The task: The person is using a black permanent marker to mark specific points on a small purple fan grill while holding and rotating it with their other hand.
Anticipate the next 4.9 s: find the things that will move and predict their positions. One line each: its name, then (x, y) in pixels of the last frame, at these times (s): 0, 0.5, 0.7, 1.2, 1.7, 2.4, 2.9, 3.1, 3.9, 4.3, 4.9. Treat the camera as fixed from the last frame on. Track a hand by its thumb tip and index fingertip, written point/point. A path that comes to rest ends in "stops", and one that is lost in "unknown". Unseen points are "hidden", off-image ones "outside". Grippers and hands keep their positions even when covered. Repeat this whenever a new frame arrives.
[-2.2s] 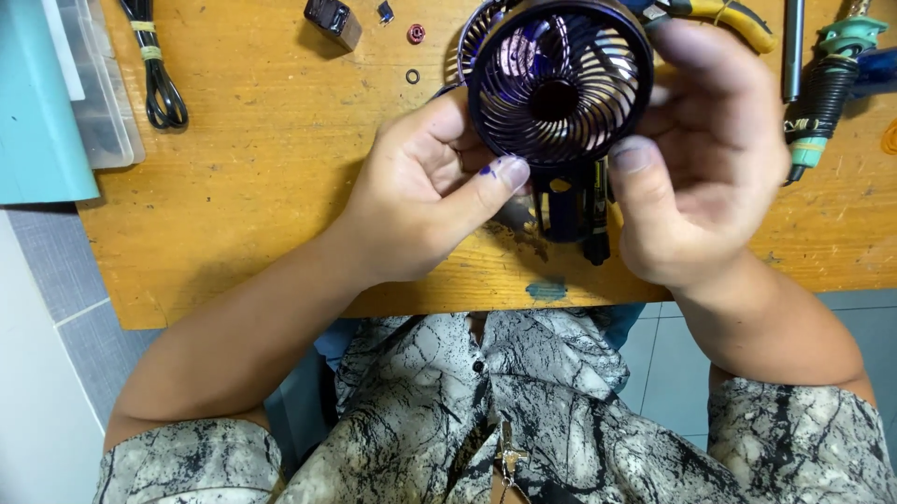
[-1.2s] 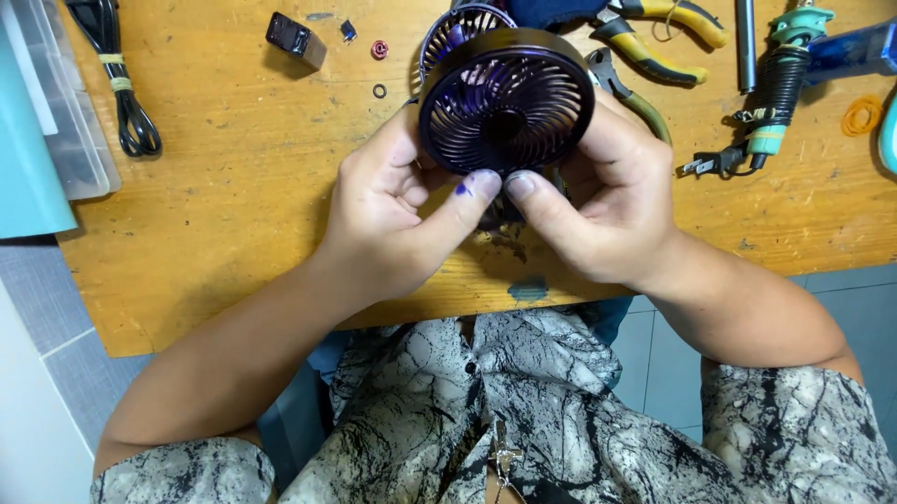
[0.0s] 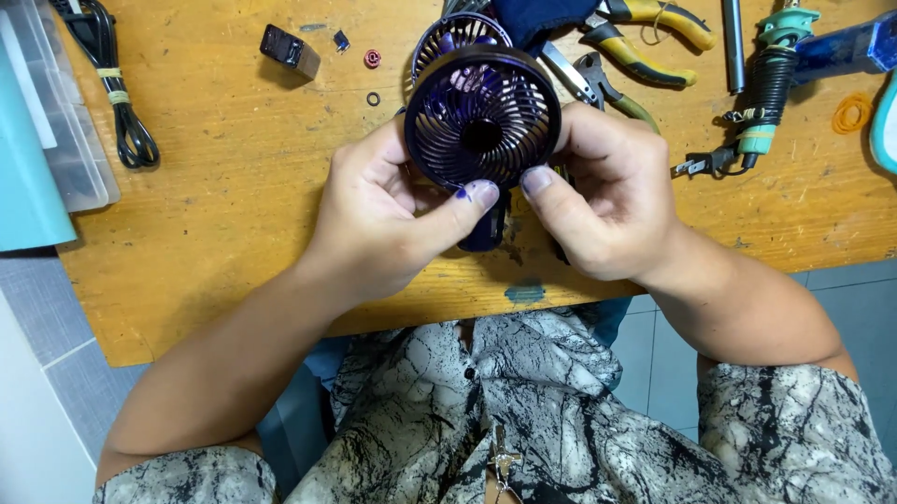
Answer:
purple fan grill with handle: (481, 137) (481, 140) (488, 152) (491, 170) (467, 224) (489, 253) (494, 232) (499, 230) (516, 245) (527, 196) (503, 202)
left hand: (493, 192)/(481, 147) (494, 198)/(479, 140) (496, 206)/(488, 146) (478, 220)/(473, 118) (477, 251)/(477, 198) (500, 284)/(505, 235) (471, 263)/(492, 209) (474, 260)/(494, 212) (501, 284)/(521, 224) (466, 217)/(484, 168) (485, 233)/(478, 126)
right hand: (529, 168)/(534, 173) (531, 170)/(528, 171) (555, 140)/(544, 152) (559, 173)/(557, 188) (539, 259)/(529, 174) (536, 246)/(532, 227) (566, 232)/(562, 197) (572, 279)/(558, 175) (552, 248)/(551, 216) (607, 201)/(605, 166) (561, 205)/(564, 188)

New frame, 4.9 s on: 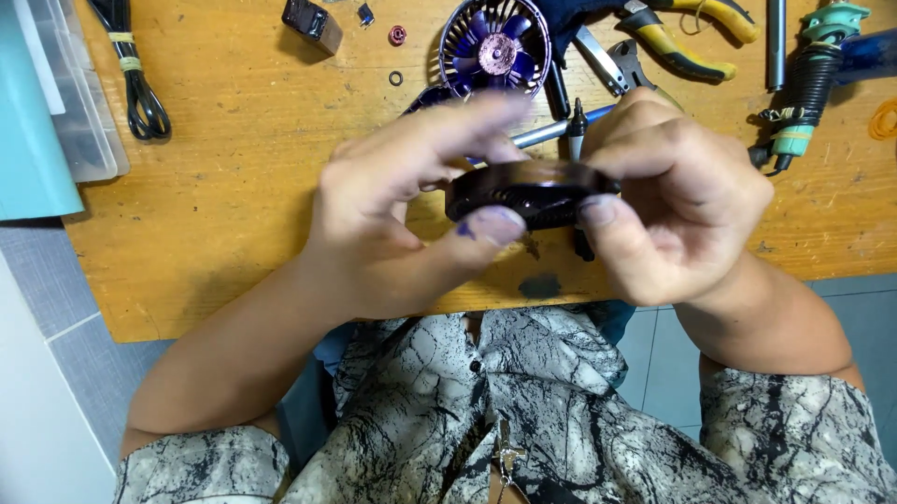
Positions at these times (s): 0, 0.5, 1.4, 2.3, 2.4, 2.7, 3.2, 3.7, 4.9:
purple fan grill with handle: (533, 192) (493, 173) (493, 158) (552, 83) (546, 78) (504, 63) (481, 49) (496, 36) (547, 125)
black permanent marker: (577, 144) (577, 144) (577, 144) (577, 144) (577, 144) (577, 144) (578, 154) (882, 122) (698, 167)
left hand: (516, 224)/(516, 108) (462, 130)/(471, 92) (457, 122)/(492, 97) (531, 209)/(536, 118) (540, 219)/(547, 147) (508, 177)/(510, 135) (478, 153)/(493, 111) (474, 144)/(476, 140) (481, 177)/(491, 135)
right hand: (592, 197)/(595, 180) (565, 187)/(549, 144) (553, 166)/(558, 145) (586, 136)/(598, 92) (582, 141)/(593, 93) (698, 61)/(675, 23) (534, 200)/(575, 151) (797, 121)/(893, 46) (643, 186)/(666, 119)

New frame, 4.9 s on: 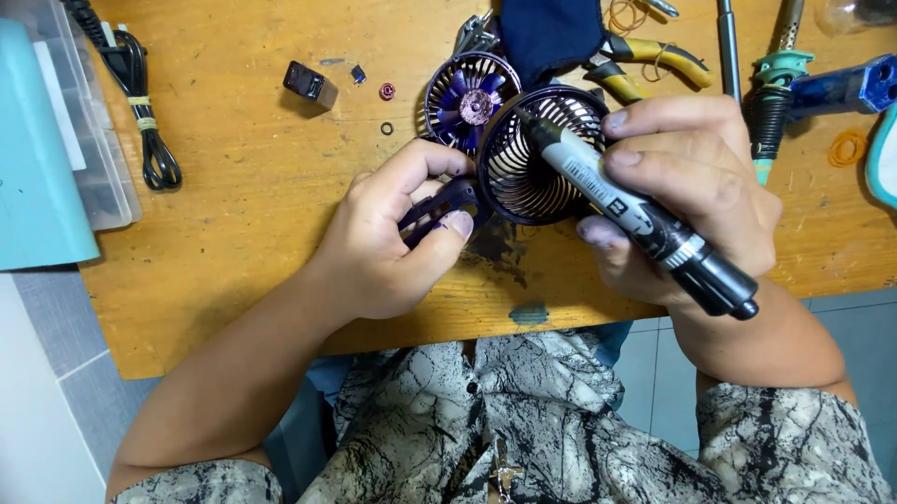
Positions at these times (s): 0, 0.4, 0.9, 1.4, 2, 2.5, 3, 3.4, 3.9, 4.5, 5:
black permanent marker: (639, 217) (623, 226) (642, 231) (637, 230) (622, 243) (622, 234) (634, 236) (638, 229) (637, 237) (637, 233) (645, 227)
left hand: (465, 218)/(472, 181) (467, 221)/(475, 184) (467, 221)/(479, 185) (456, 223)/(473, 187) (447, 214)/(468, 170) (445, 207)/(471, 156) (447, 206)/(475, 158) (446, 207)/(471, 159) (443, 201)/(473, 160) (435, 194)/(450, 164) (438, 186)/(454, 155)
right hand: (602, 229)/(620, 169) (582, 237)/(597, 182) (597, 245)/(613, 189) (598, 246)/(613, 181) (584, 263)/(589, 195) (588, 250)/(590, 188) (598, 251)/(594, 191) (609, 239)/(613, 178) (604, 244)/(607, 189) (602, 240)/(601, 187) (610, 238)/(610, 179)

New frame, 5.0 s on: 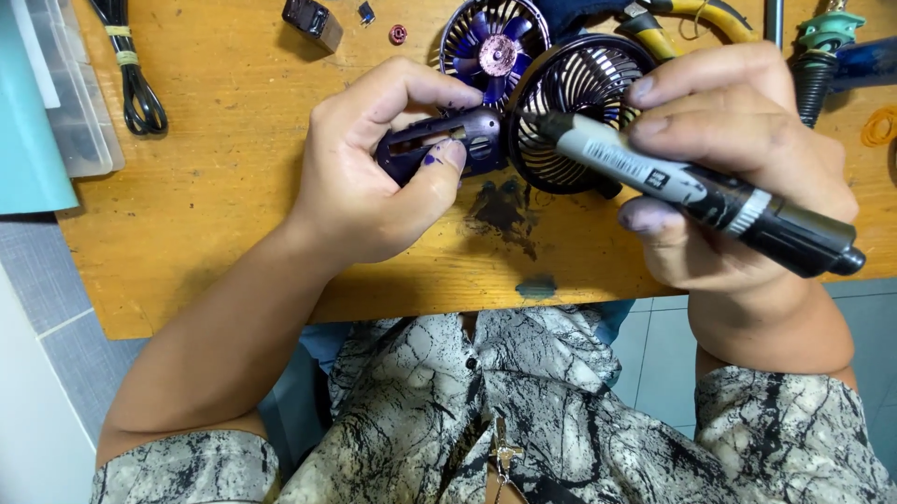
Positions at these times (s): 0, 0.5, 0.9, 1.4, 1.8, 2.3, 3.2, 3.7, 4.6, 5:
purple fan grill with handle: (547, 112) (546, 118) (547, 120) (545, 126) (547, 126) (545, 130) (547, 133) (519, 9) (459, 108) (465, 108)
black permanent marker: (694, 190) (702, 193) (704, 201) (705, 202) (705, 196) (708, 204) (717, 201) (818, 138) (693, 224) (693, 223)
left hand: (451, 144)/(471, 108) (448, 141)/(474, 100) (450, 141)/(476, 100) (450, 139)/(472, 99) (449, 136)/(472, 99) (448, 136)/(473, 99) (450, 139)/(476, 101) (468, 119)/(472, 84) (517, 203)/(550, 161) (518, 204)/(549, 165)
right hand: (641, 206)/(644, 141) (646, 204)/(647, 145) (641, 207)/(643, 152) (652, 214)/(647, 158) (649, 214)/(645, 157) (647, 211)/(642, 160) (670, 212)/(654, 166) (824, 180)/(823, 81) (628, 231)/(651, 167) (626, 225)/(646, 162)

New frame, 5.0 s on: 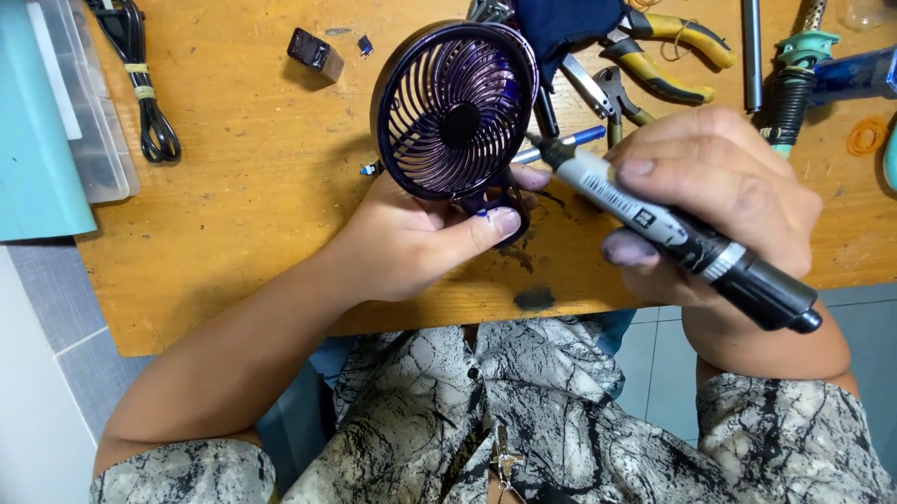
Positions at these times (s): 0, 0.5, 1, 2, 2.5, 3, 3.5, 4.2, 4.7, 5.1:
purple fan grill with handle: (460, 130) (466, 130) (472, 124) (485, 124) (489, 126) (494, 128) (497, 131) (502, 131) (506, 136) (510, 142)
black permanent marker: (676, 234) (679, 238) (693, 230) (732, 230) (736, 226) (749, 225) (753, 220) (763, 218) (764, 214) (767, 207)
left hand: (512, 219)/(540, 181) (512, 223)/(540, 184) (512, 225)/(539, 205) (504, 234)/(528, 220) (504, 235)/(530, 225) (489, 243)/(513, 237) (479, 244)/(500, 235) (472, 242)/(495, 242) (470, 246)/(495, 234) (465, 246)/(491, 237)
right hand: (613, 237)/(630, 177) (619, 241)/(630, 186) (635, 229)/(652, 179) (667, 224)/(677, 178) (668, 225)/(685, 160) (686, 216)/(698, 165) (701, 215)/(706, 163) (715, 226)/(703, 157) (721, 214)/(719, 165) (737, 221)/(730, 157)

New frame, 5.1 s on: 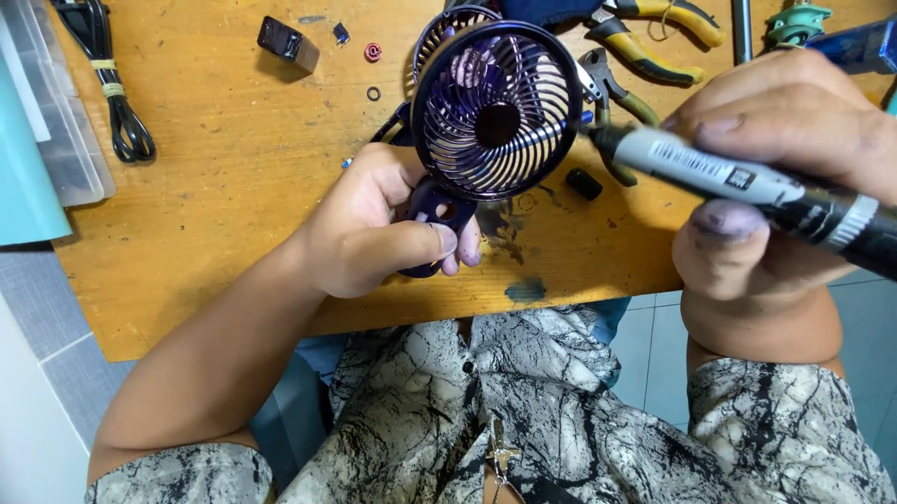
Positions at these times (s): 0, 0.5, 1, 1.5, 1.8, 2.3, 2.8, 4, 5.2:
purple fan grill with handle: (491, 132) (493, 140) (497, 145) (500, 148) (504, 152) (511, 162) (511, 163) (520, 91) (383, 124)
black permanent marker: (754, 192) (753, 170) (754, 174) (752, 171) (749, 171) (748, 167) (750, 173) hidden (629, 222)
left hand: (448, 241)/(475, 230) (442, 248)/(467, 237) (445, 248)/(464, 249) (448, 250)/(466, 250) (449, 250)/(471, 250) (452, 256)/(471, 253) (453, 257)/(467, 253) (432, 130)/(415, 85) (255, 99)/(245, 122)
right hand: (724, 207)/(716, 141) (770, 196)/(730, 122) (766, 202)/(727, 130) (763, 204)/(731, 123) (772, 207)/(726, 128) (772, 206)/(732, 128) (785, 214)/(737, 135) unknown

